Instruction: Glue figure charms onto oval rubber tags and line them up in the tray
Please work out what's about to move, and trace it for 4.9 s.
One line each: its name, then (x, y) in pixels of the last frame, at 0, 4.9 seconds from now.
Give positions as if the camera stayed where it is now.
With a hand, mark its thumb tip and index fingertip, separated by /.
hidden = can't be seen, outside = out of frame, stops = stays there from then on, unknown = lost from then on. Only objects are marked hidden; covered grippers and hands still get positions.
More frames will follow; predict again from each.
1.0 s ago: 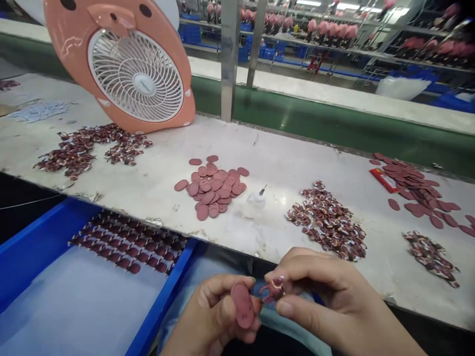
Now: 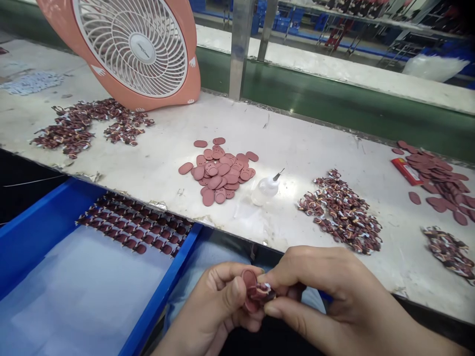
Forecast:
small maroon figure charm: (263, 292) (322, 155)
right hand: (267, 302)/(262, 305) (322, 216)/(311, 214)

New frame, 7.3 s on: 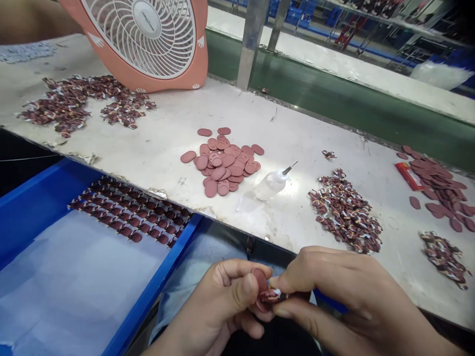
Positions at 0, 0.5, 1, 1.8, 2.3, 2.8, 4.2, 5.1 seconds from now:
maroon oval rubber tag: (260, 289) (258, 286) (256, 284) (250, 279) (242, 275) (239, 275) (229, 268) (137, 245)
small maroon figure charm: (272, 295) (271, 303) (269, 311) (259, 291) (249, 278) (245, 283) (234, 276) (129, 245)

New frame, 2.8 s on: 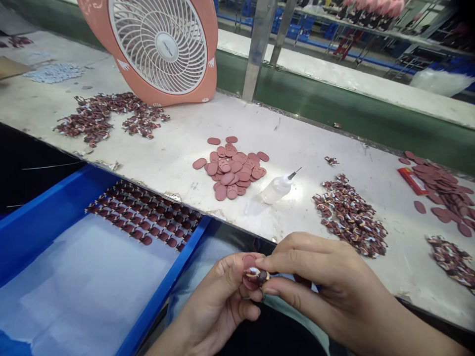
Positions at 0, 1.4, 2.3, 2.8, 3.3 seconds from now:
maroon oval rubber tag: (250, 271) (242, 264) (151, 245) stops
small maroon figure charm: (258, 276) (248, 269) (144, 245) (147, 248) (145, 242)
left hand: (247, 258)/(257, 264) (227, 244)/(256, 252) (159, 240)/(154, 245) (152, 248)/(149, 249) (150, 237)/(144, 237)
right hand: (269, 282)/(251, 272) (256, 272)/(246, 267) unknown

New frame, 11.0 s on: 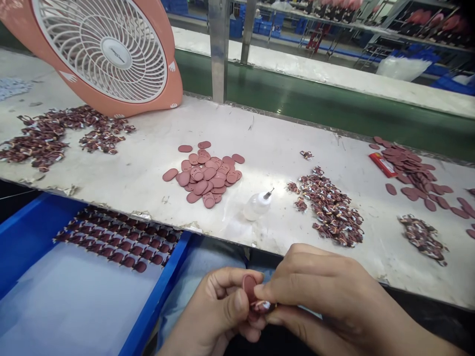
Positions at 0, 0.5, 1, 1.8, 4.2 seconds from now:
maroon oval rubber tag: (251, 296) (242, 295) (239, 286) (230, 285) hidden
small maroon figure charm: (262, 306) (257, 308) (252, 310) (235, 302) hidden
left hand: (254, 288)/(260, 282) (243, 302)/(252, 284) (243, 290)/(251, 274) (217, 283)/(243, 273) (158, 240)/(158, 228)

